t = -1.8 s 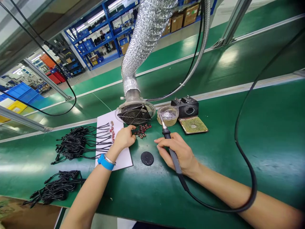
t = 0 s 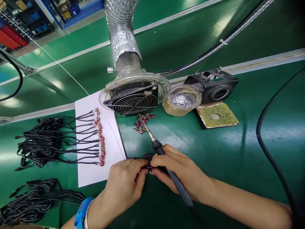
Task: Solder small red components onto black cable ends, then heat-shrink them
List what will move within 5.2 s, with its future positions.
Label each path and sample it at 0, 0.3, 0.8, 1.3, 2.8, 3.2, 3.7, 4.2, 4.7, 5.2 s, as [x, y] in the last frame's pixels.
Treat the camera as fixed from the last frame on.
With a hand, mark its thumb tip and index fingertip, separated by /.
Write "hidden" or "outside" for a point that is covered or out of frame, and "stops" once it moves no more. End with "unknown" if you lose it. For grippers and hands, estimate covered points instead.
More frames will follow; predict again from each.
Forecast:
soldering iron: [168, 167] [164, 168] [165, 167] [167, 165] [172, 177] [169, 177] [171, 181] [174, 173] [169, 176] [174, 171]
thin silver solder wire: [87, 93] [88, 94] [84, 95] [78, 95] [83, 99] [82, 101] [82, 101] [80, 104] [82, 103] [91, 95]
left hand: [144, 170]/[149, 164] [142, 172]/[146, 172] [141, 173]/[145, 169] [150, 162]/[144, 169] [148, 172]/[147, 177] [142, 173]/[144, 178] [142, 168]/[141, 175] [144, 166]/[143, 177] [143, 165]/[144, 172] [146, 174]/[148, 174]
right hand: [157, 168]/[154, 170] [158, 167]/[153, 171] [158, 169]/[150, 168] [155, 165]/[153, 166] [161, 173]/[155, 179] [161, 173]/[152, 180] [163, 176]/[154, 180] [162, 169]/[155, 172] [160, 170]/[150, 172] [163, 167]/[155, 167]

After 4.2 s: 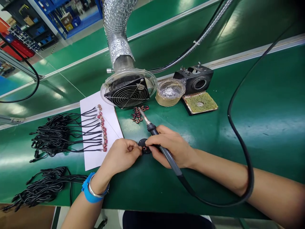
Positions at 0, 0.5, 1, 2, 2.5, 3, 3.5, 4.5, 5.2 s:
soldering iron: [163, 147] [159, 151] [163, 145] [156, 145] [155, 143] [154, 143] [155, 144] [156, 148] [165, 145]
thin silver solder wire: [86, 97] [87, 96] [95, 89] [96, 84] [98, 81] [98, 82] [96, 87] [90, 87] [69, 90]
small red component: [145, 149] [145, 149] [145, 148] [140, 146] [139, 146] [139, 146] [139, 146] [141, 149] [145, 151]
left hand: [140, 148]/[139, 158] [140, 147]/[141, 154] [142, 153]/[144, 153] [135, 146]/[137, 145] [140, 146]/[141, 145] [139, 146]/[140, 147] [134, 149]/[136, 144] [141, 154]/[142, 156] [95, 163]/[99, 159]
right hand: [153, 146]/[147, 147] [152, 147]/[144, 149] [154, 144]/[147, 143] [152, 145]/[143, 140] [149, 144]/[142, 139] [149, 143]/[142, 140] [152, 143]/[143, 141] [149, 146]/[141, 145] [156, 144]/[148, 141]

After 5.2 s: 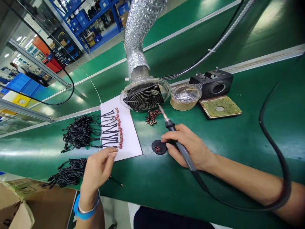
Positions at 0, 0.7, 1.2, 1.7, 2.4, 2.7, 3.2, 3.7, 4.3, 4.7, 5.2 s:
soldering iron: [180, 144] [175, 154] [171, 163] [172, 155] [174, 150] [171, 149] [168, 152] [171, 152] [171, 152] [169, 155] [169, 157]
thin silver solder wire: [98, 94] [55, 97] [97, 83] [94, 85] [99, 88] [98, 90] [94, 95] [93, 94] [97, 93] [97, 91] [99, 92]
bundled black cable: hidden [80, 182] [83, 179] [93, 175] [95, 175] [95, 175] [96, 175] [93, 176] stops
left hand: [114, 154]/[117, 152] [71, 174]/[74, 170] [114, 173]/[117, 174] [127, 166]/[132, 165] [151, 148]/[149, 155] [149, 152]/[150, 155] [149, 148]/[148, 154] [147, 145]/[148, 151] [153, 154]/[148, 159] [153, 161]/[150, 163] [154, 163]/[149, 164]

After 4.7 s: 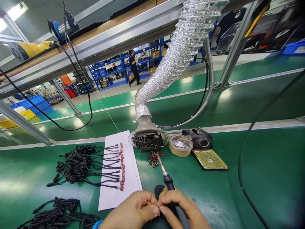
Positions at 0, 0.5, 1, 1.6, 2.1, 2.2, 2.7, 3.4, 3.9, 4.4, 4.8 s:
soldering iron: [177, 205] [178, 207] [177, 205] [175, 201] [173, 200] [172, 201] [180, 194] [181, 195] [177, 202] [180, 199] [221, 213]
thin silver solder wire: [116, 127] [117, 127] [116, 126] [115, 127] [111, 128] [111, 128] [112, 128] [112, 128] [114, 128] [111, 131] [114, 133]
bundled black cable: [90, 221] [91, 219] hidden hidden hidden hidden hidden [98, 214] [99, 214] [96, 215] [95, 213]
left hand: [161, 209]/[156, 215] [162, 212]/[155, 216] [160, 206]/[150, 207] [161, 205]/[151, 206] [159, 200]/[154, 205] unknown
right hand: [165, 206]/[164, 206] [165, 207]/[163, 207] [166, 210]/[161, 204] [167, 207]/[162, 203] [169, 202]/[162, 199] [164, 207]/[159, 200] [170, 189]/[165, 190] [167, 192]/[164, 192] [167, 197]/[161, 197] [170, 196]/[162, 192] [195, 203]/[186, 196]

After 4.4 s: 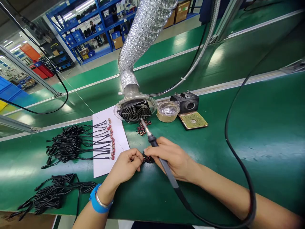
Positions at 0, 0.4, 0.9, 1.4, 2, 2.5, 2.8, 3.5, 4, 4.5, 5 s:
soldering iron: [162, 160] [195, 164] [193, 162] [192, 162] [190, 164] [194, 167] [195, 167] [158, 164] [157, 164] [158, 167] [204, 181]
thin silver solder wire: [91, 109] [95, 112] [96, 112] [97, 112] [97, 112] [98, 112] [98, 113] [97, 112] [96, 113] [96, 114] [94, 116]
right hand: [153, 158]/[146, 157] [174, 160]/[167, 156] [175, 158]/[170, 157] [174, 158]/[169, 157] [173, 161]/[167, 159] [176, 162]/[169, 160] [176, 163]/[170, 160] [151, 158]/[144, 160] [153, 159]/[144, 158] [152, 162]/[144, 161] [184, 173]/[175, 166]

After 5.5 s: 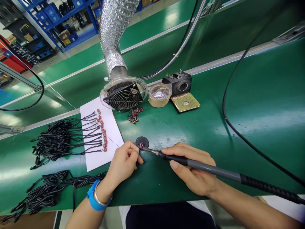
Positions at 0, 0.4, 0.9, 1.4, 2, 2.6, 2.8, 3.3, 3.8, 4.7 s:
soldering iron: [191, 163] [192, 166] [198, 167] [189, 154] [154, 149] [154, 149] [154, 150] [155, 152] [192, 151] [191, 152]
bundled black cable: [83, 181] [83, 181] [83, 180] [83, 181] [83, 180] [83, 181] [83, 180] [84, 180] [88, 179] [89, 178]
left hand: [138, 149]/[137, 154] [138, 150]/[138, 154] [138, 149]/[138, 154] [136, 146]/[137, 152] [138, 148]/[138, 157] [137, 146]/[138, 155] [137, 146]/[138, 154] [142, 145]/[138, 152] [141, 141]/[138, 149] [140, 142]/[139, 150]
right hand: [173, 160]/[164, 154] [175, 161]/[165, 157] [178, 160]/[168, 154] [161, 144]/[151, 135] [145, 145]/[139, 146] [146, 147]/[138, 144] [145, 149]/[138, 144] [147, 148]/[139, 148] [172, 149]/[164, 144] [172, 149]/[164, 146]

